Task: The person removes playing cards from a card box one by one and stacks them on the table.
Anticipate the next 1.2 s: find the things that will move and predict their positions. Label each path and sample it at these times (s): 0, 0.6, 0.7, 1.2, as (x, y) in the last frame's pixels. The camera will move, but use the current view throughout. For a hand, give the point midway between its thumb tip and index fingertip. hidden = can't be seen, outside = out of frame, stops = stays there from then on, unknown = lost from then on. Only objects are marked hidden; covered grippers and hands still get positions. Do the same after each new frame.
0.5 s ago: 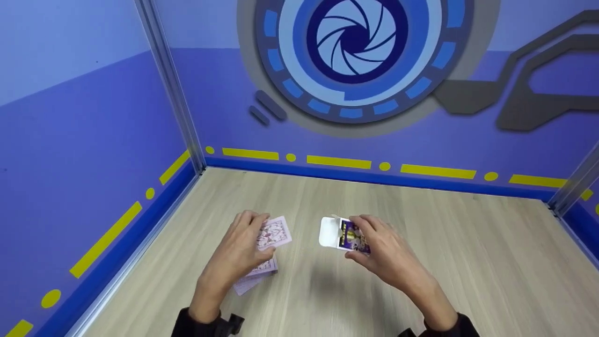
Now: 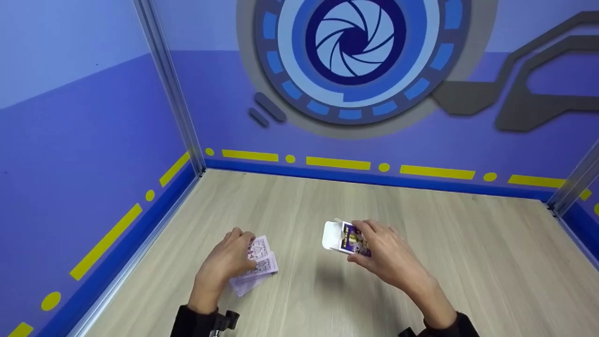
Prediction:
purple and white card box: (350, 239) (347, 253) (345, 258) hidden
left hand: (258, 255) (259, 265) (258, 267) unknown
right hand: (353, 245) (352, 260) (351, 265) unknown

